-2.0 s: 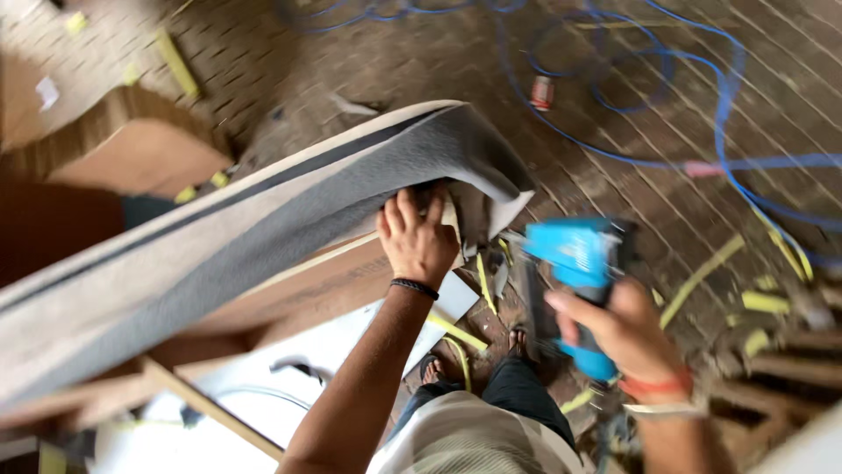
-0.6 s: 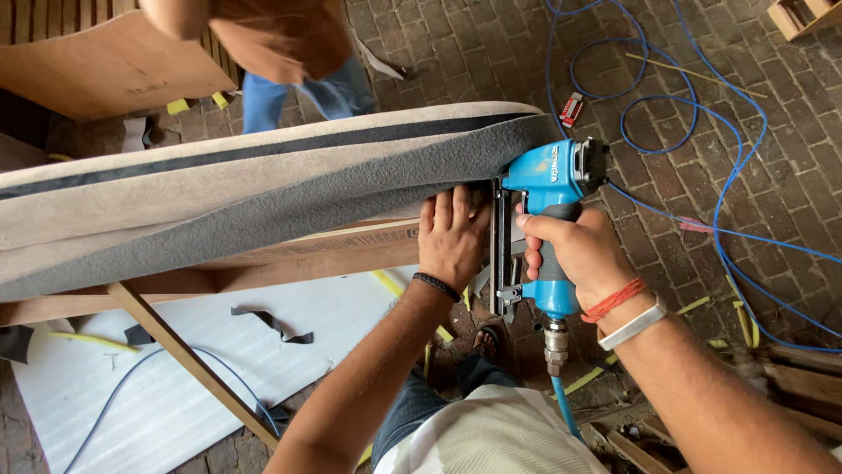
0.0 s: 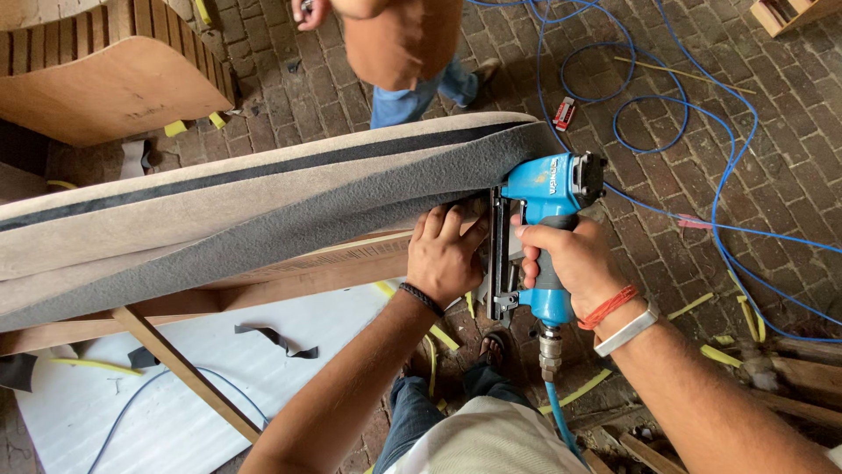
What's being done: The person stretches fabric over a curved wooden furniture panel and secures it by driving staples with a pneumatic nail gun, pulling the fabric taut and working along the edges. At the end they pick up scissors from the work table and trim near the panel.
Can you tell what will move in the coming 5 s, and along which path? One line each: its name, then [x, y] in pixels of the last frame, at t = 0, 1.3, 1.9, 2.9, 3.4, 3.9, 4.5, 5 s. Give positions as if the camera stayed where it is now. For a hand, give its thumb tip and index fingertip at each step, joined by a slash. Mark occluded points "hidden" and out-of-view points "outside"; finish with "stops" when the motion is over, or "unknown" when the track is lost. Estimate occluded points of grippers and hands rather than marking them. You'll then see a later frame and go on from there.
blue pneumatic staple gun: [545, 221] [512, 209] [479, 218] [500, 250] [595, 315] outside hidden hidden
grey and beige upholstery fabric: [342, 191] [284, 196] [268, 195] [263, 205] [269, 189] [463, 157] [349, 198] [369, 176]
left hand: [475, 251]/[489, 214] [442, 176]/[451, 113] [434, 178]/[441, 123] [421, 182]/[431, 126] [443, 185]/[456, 114] [435, 191]/[454, 119] [473, 194]/[498, 123] [482, 184]/[511, 106]
right hand: [523, 231]/[516, 225] [488, 223]/[485, 215] [456, 235]/[457, 229] [477, 264]/[481, 267] [570, 321]/[575, 317] outside [484, 227]/[492, 206] [497, 175]/[498, 177]

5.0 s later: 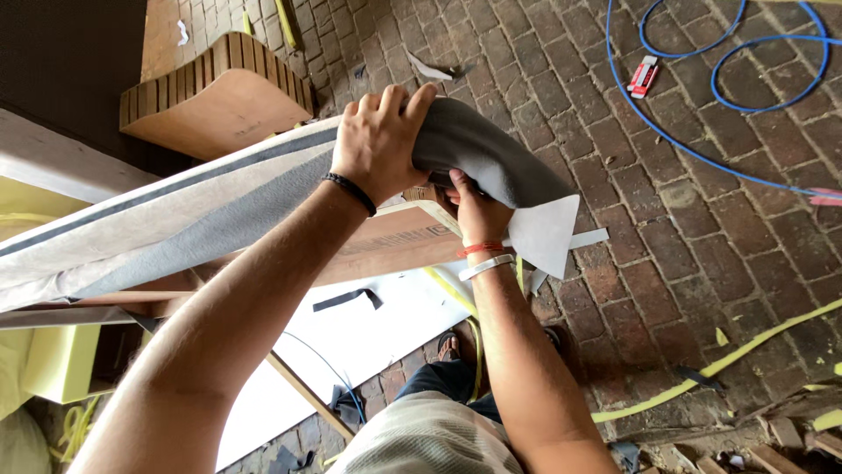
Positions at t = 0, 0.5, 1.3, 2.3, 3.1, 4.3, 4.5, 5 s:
blue pneumatic staple gun: hidden hidden outside [496, 288] [487, 261] [475, 243] stops
grey and beige upholstery fabric: [283, 182] [299, 188] [439, 168] [292, 227] [289, 219] [278, 204] stops
left hand: [421, 179]/[429, 84] [440, 177]/[440, 75] [416, 193]/[397, 109] [414, 191]/[433, 128] [418, 209]/[433, 126] [429, 191]/[451, 116] [429, 193]/[452, 113] [431, 192]/[459, 116]
right hand: [454, 165]/[462, 167] [455, 164]/[472, 158] outside [468, 280]/[471, 280] [459, 270]/[458, 263] [458, 255]/[456, 249] [458, 258]/[456, 251] [467, 259]/[466, 253]

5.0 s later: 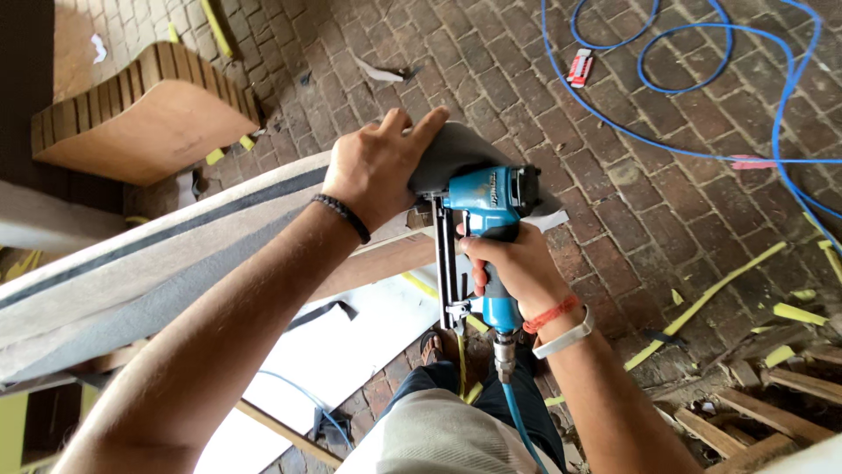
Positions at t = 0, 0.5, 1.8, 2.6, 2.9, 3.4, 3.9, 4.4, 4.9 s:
blue pneumatic staple gun: [487, 224] [722, 375] outside hidden hidden hidden hidden hidden hidden
grey and beige upholstery fabric: [270, 213] [232, 237] [243, 228] [269, 226] [270, 231] [273, 232] [273, 221] [302, 234] [305, 224]
left hand: [419, 184]/[442, 106] [409, 199]/[439, 118] [404, 194]/[433, 121] [425, 191]/[444, 110] [425, 192]/[439, 112] [430, 185]/[439, 101] [409, 190]/[381, 133] [444, 251]/[451, 246] [446, 228]/[454, 204]
right hand: [464, 243]/[461, 239] [676, 363]/[684, 354] [484, 270]/[496, 244] [459, 204]/[467, 190] [453, 204]/[459, 192] [445, 193]/[451, 191] [446, 190]/[452, 178] [433, 213]/[444, 213] [468, 190]/[459, 186]

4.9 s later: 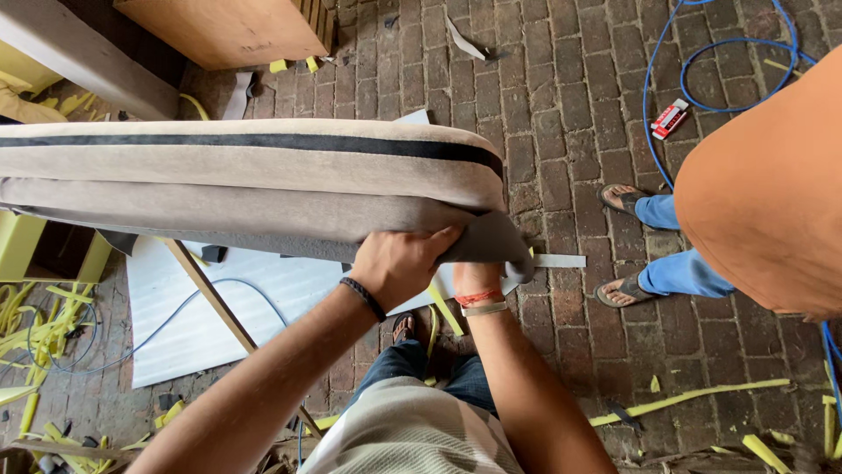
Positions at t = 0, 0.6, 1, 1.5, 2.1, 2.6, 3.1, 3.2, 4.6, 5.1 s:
grey and beige upholstery fabric: [303, 191] [271, 172] [290, 155] [298, 105] [304, 103] [322, 103] [313, 108] [303, 121] [386, 117] [350, 141]
left hand: [436, 251]/[455, 230] [454, 167]/[459, 161] [474, 193]/[507, 153] [436, 177]/[456, 149] [436, 187]/[458, 157] [462, 184]/[470, 156] [470, 175]/[474, 156] [477, 179]/[477, 162] [455, 199]/[461, 185] [451, 210]/[455, 195]
right hand: [478, 219]/[473, 209] [473, 199]/[469, 182] [499, 186]/[497, 175] [456, 179]/[454, 182] [462, 193]/[476, 191] [452, 206]/[460, 202] [443, 205]/[445, 209] [443, 205]/[444, 209] unknown

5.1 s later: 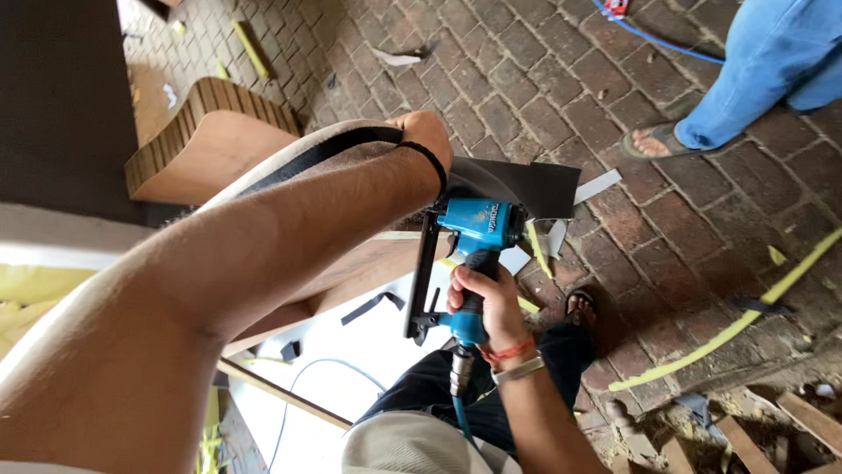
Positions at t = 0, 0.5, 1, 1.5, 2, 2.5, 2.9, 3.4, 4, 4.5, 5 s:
blue pneumatic staple gun: [468, 253] [469, 243] [470, 240] [469, 234] [468, 225] [469, 224] [468, 225] [471, 226] [503, 260] [555, 258] [535, 235]
grey and beige upholstery fabric: [303, 155] [307, 169] [316, 158] [326, 156] [321, 158] [290, 190] [283, 185] [271, 234] [308, 276] [308, 252] [273, 243]
left hand: [420, 165]/[418, 152] [420, 185]/[419, 166] [417, 197]/[420, 156] [416, 189]/[421, 171] [422, 182]/[423, 170] [409, 198]/[431, 129] [401, 195]/[416, 148] [401, 219]/[408, 186] [442, 305]/[447, 295] [432, 271]/[443, 277] [418, 246]/[432, 238]
right hand: [459, 268]/[460, 270] [454, 266]/[454, 267] [452, 267]/[444, 256] [459, 267]/[443, 251] [459, 265]/[442, 253] [462, 261]/[440, 244] [460, 262]/[437, 243] [467, 268]/[454, 256] [505, 300]/[496, 297] [550, 295]/[530, 272] [532, 273]/[540, 261]

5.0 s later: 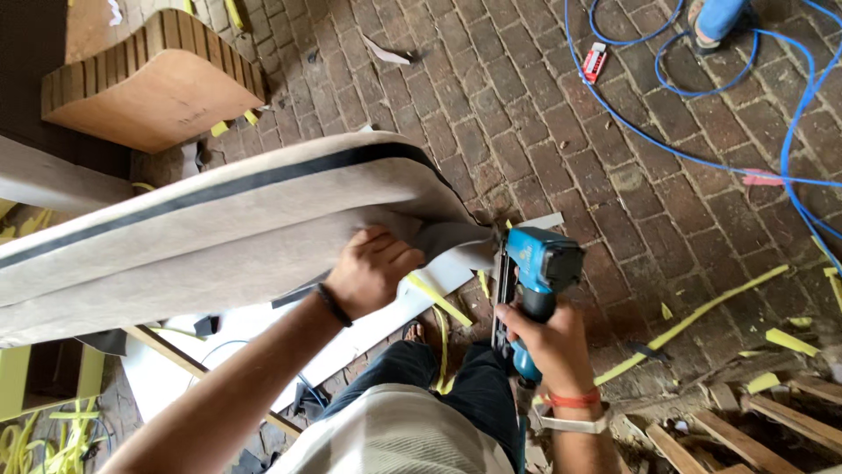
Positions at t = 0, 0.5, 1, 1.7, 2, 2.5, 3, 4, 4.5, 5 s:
blue pneumatic staple gun: [534, 287] [503, 291] outside outside hidden hidden hidden hidden hidden hidden
grey and beige upholstery fabric: [263, 230] [256, 230] [312, 215] [259, 251] [257, 244] [272, 235] [275, 234] [273, 234] [259, 235] [262, 206]
left hand: [404, 261]/[419, 257] [396, 210]/[414, 204] [389, 238]/[401, 244] [413, 259]/[430, 265] [396, 254]/[396, 242] [376, 238]/[385, 237] [385, 253]/[398, 241] [374, 241]/[386, 240] [400, 238]/[399, 219] [401, 189]/[414, 148]
right hand: [501, 306]/[507, 296] [475, 309]/[476, 307] outside [477, 317]/[510, 279] [412, 238]/[410, 225] [402, 233]/[400, 216] [408, 237]/[414, 230] [404, 238]/[406, 227] [401, 220]/[417, 212] [407, 216]/[421, 211]

